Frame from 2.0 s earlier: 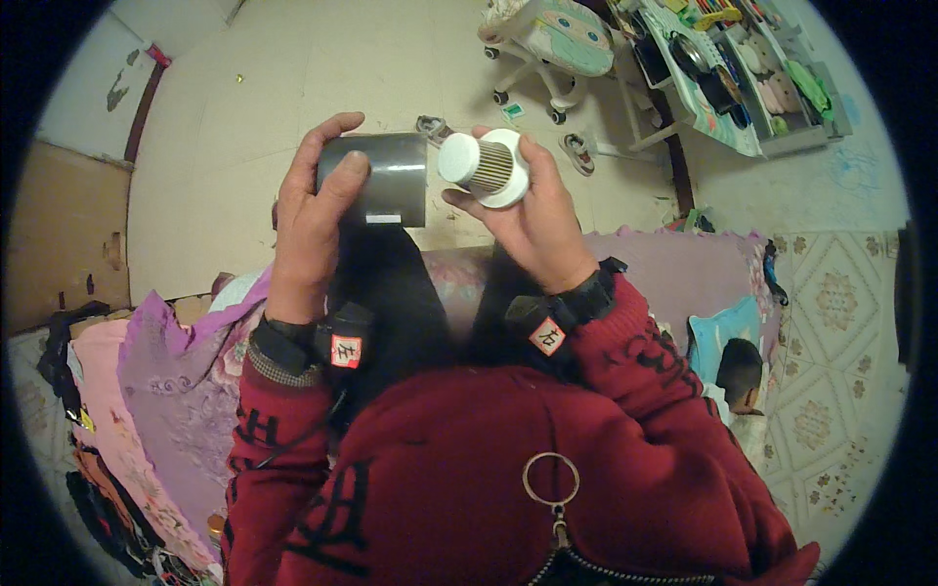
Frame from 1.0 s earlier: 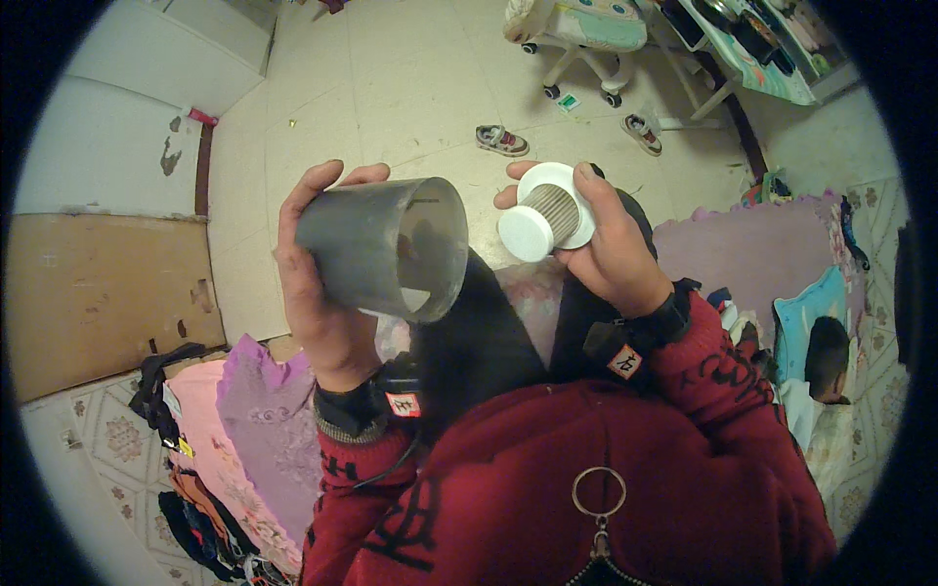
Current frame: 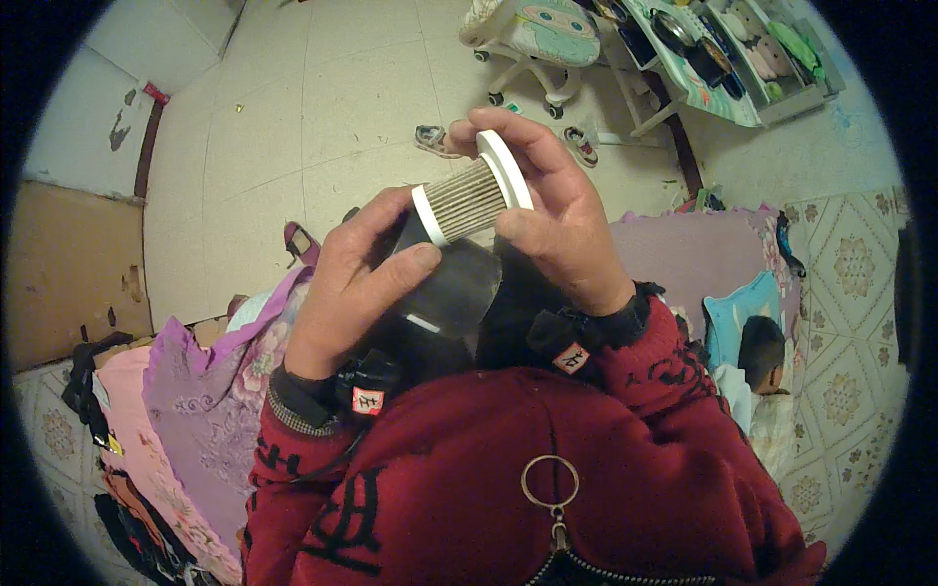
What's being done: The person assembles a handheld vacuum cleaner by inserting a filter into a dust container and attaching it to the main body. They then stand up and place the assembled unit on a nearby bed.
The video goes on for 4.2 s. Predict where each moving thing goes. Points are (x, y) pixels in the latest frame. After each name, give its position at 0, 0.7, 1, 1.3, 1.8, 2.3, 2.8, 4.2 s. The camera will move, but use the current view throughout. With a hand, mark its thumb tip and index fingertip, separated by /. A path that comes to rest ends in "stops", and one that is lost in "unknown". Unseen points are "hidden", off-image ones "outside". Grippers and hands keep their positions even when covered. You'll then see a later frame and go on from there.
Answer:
translucent gray dust container: (444, 287) (433, 294) (437, 292) (427, 273) (440, 269) (443, 263) (444, 274) (433, 261)
white pleated vacuum filter: (472, 195) (460, 207) (461, 204) (443, 180) (459, 186) (462, 183) (466, 183) (448, 183)
left hand: (435, 254)/(437, 203) (427, 258)/(430, 196) (429, 255)/(426, 193) (421, 237)/(402, 178) (435, 245)/(412, 183) (442, 243)/(414, 178) (449, 249)/(423, 169) (435, 241)/(410, 177)
right hand: (499, 222)/(479, 116) (484, 282)/(471, 126) (480, 273)/(475, 124) (474, 238)/(471, 154) (467, 220)/(453, 159) (469, 213)/(451, 146) (469, 209)/(448, 155) (464, 200)/(444, 174)

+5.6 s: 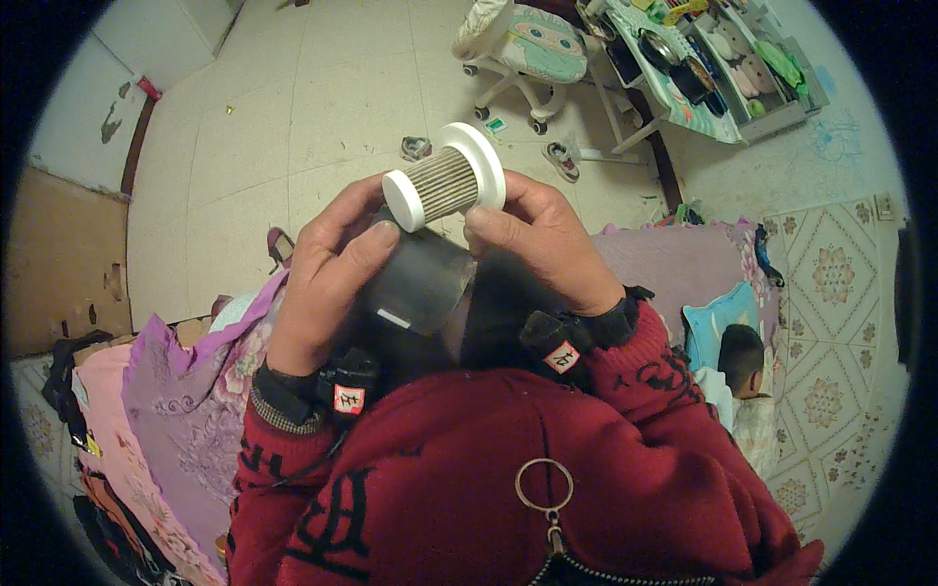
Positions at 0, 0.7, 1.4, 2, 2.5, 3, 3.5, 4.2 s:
translucent gray dust container: (418, 283) (399, 273) (366, 258) (338, 201) (310, 212) (396, 297) (409, 283) (411, 295)
white pleated vacuum filter: (444, 180) (434, 176) (448, 164) (434, 196) (434, 191) (437, 214) (434, 203) (426, 207)
left hand: (392, 230)/(401, 179) (367, 237)/(380, 185) (320, 230)/(341, 183) (311, 160)/(314, 116) (274, 175)/(284, 134) (390, 273)/(391, 178) (400, 257)/(392, 181) (391, 247)/(395, 186)
right hand: (464, 218)/(445, 192) (458, 227)/(440, 216) (500, 176)/(456, 193) (485, 180)/(449, 223) (481, 184)/(446, 218) (489, 197)/(448, 229) (455, 232)/(445, 204) (438, 275)/(442, 148)

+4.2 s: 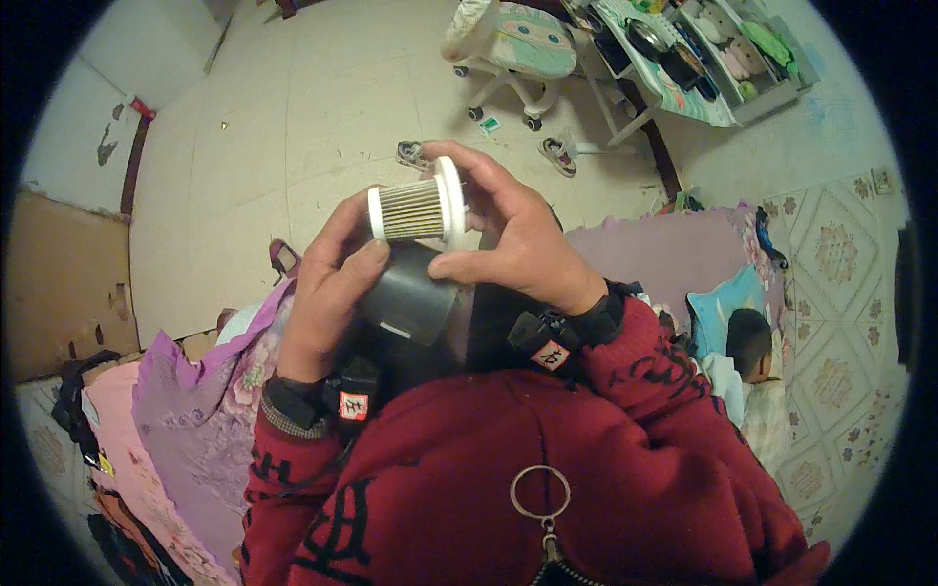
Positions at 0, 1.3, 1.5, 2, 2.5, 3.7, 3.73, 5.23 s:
translucent gray dust container: (409, 296) (414, 330) (414, 310) (317, 251) (332, 239) (352, 148) (370, 155) (341, 201)
white pleated vacuum filter: (418, 208) (429, 245) (445, 204) (504, 173) (498, 168) (453, 179) (450, 179) (468, 172)
left hand: (386, 249)/(387, 190) (397, 276)/(389, 193) (393, 270)/(391, 187) (269, 224)/(285, 191) (295, 209)/(311, 193) (357, 124)/(345, 102) (370, 134)/(360, 106) (317, 186)/(313, 159)
right hand: (434, 274)/(431, 149) (424, 309)/(410, 179) (442, 273)/(439, 152) (514, 184)/(516, 138) (514, 174)/(516, 127) (453, 181)/(460, 158) (452, 182)/(459, 158) (505, 137)/(462, 149)

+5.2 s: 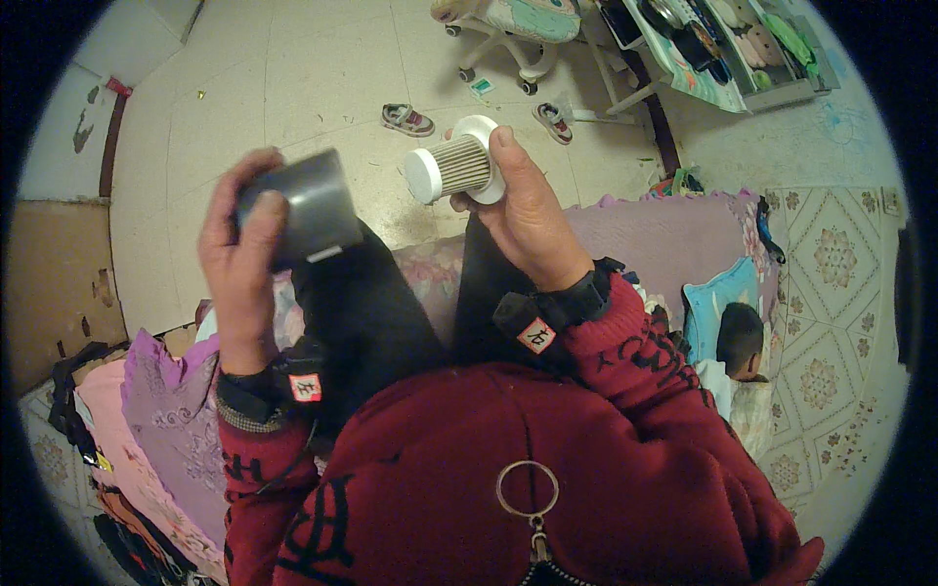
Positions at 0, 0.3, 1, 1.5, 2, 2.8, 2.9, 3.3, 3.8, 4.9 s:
translucent gray dust container: (303, 208) (349, 191) (277, 233) (319, 247) (289, 287) (286, 308) (288, 300) (268, 298) stops
white pleated vacuum filter: (456, 166) (458, 168) (476, 208) (449, 189) (465, 217) (485, 258) (483, 287) (470, 339) (432, 404) (477, 219)
left hand: (273, 196)/(270, 158) (328, 184)/(307, 123) (250, 226)/(246, 184) (268, 241)/(278, 186) (158, 304)/(224, 206) (157, 343)/(218, 212) (175, 329)/(222, 206) (159, 329)/(204, 216) (208, 299)/(224, 214) (144, 320)/(194, 211)
right hand: (503, 126)/(449, 136) (487, 134)/(440, 156) (583, 136)/(400, 176) (482, 168)/(435, 143) (492, 226)/(453, 144) (507, 279)/(453, 176) (509, 294)/(436, 203) (493, 360)/(395, 258) (422, 422)/(330, 327) (491, 209)/(451, 157)

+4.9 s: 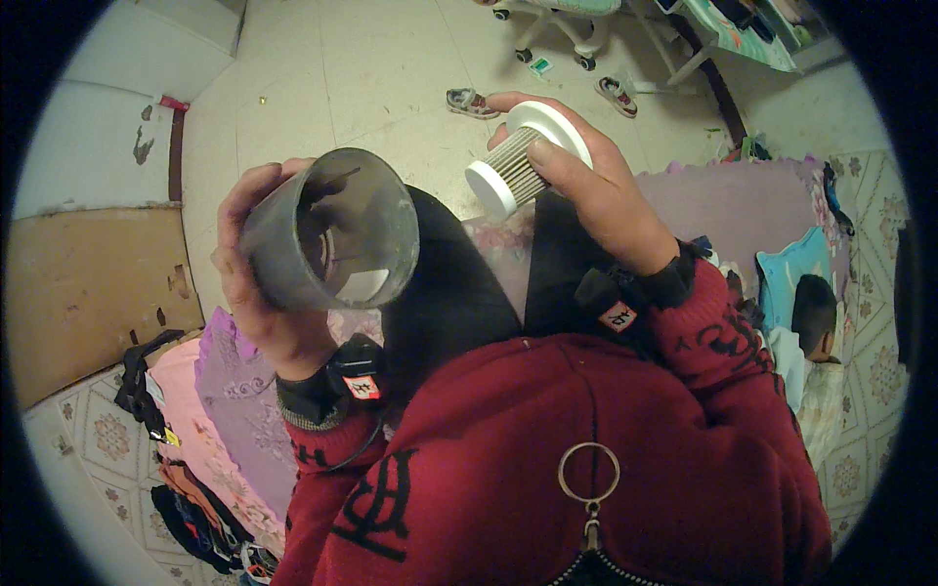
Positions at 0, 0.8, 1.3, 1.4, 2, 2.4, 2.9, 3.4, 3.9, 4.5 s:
translucent gray dust container: (331, 231) (358, 117) (394, 96) (447, 126) (415, 116) (419, 119) (438, 118) (419, 138) (429, 145) (399, 171)
white pleated vacuum filter: (525, 160) (515, 113) (496, 115) (504, 103) (484, 113) (486, 104) (484, 101) (467, 110) (470, 137) (448, 167)
left hand: (213, 253)/(263, 169) (337, 100)/(340, 77) (409, 71)/(412, 57) (416, 81)/(416, 65) (396, 93)/(391, 85) (400, 90)/(394, 85) (409, 89)/(404, 84) (382, 111)/(399, 106) (384, 113)/(409, 107) (335, 142)/(380, 119)
right hand: (534, 146)/(495, 108) (514, 100)/(504, 83) (479, 110)/(491, 83) (478, 109)/(490, 82) (486, 81)/(475, 101) (489, 76)/(481, 93) (467, 88)/(468, 107) (466, 84)/(467, 93) (470, 115)/(456, 98) (464, 226)/(449, 110)

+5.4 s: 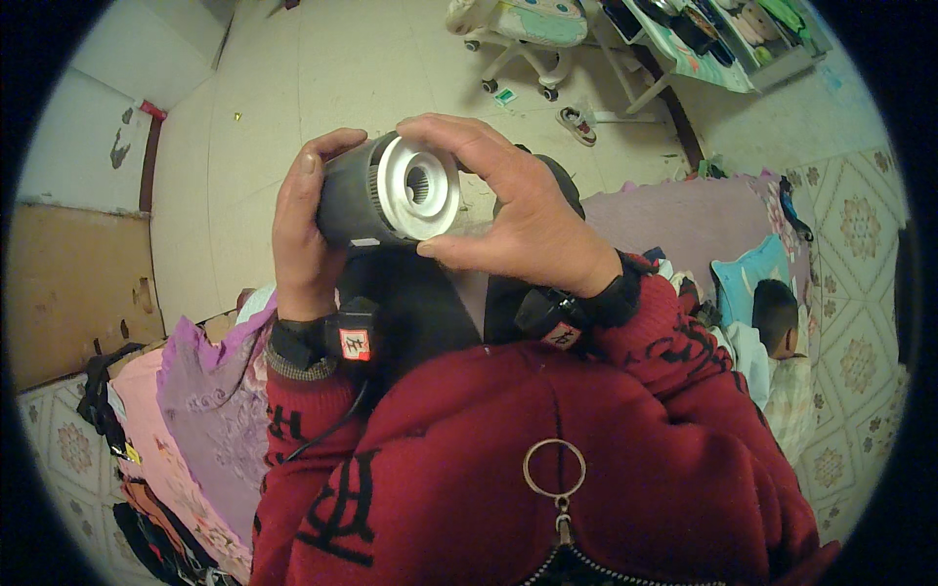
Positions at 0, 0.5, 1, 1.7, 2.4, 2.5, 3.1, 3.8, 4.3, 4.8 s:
translucent gray dust container: (362, 192) (356, 191) (361, 199) (352, 205) (351, 203) (352, 205) (378, 218) stops
white pleated vacuum filter: (412, 186) (410, 183) (410, 194) (398, 201) (395, 204) (396, 208) (411, 227) (416, 227) (413, 224) (424, 223)
left hand: (304, 152)/(357, 136) (296, 152)/(351, 134) (302, 155)/(356, 139) (294, 160)/(351, 136) (283, 160)/(350, 135) (285, 163)/(353, 138) (301, 162)/(364, 143) (304, 159)/(362, 140) (301, 159)/(360, 138) (315, 164)/(371, 147)
right hand: (432, 240)/(408, 128) (434, 244)/(420, 118) (433, 247)/(402, 136) (423, 262)/(375, 143) (429, 207)/(400, 140) (425, 207)/(396, 141) (432, 190)/(403, 151) (424, 205)/(401, 157) (422, 210)/(398, 156) (425, 215)/(408, 161)

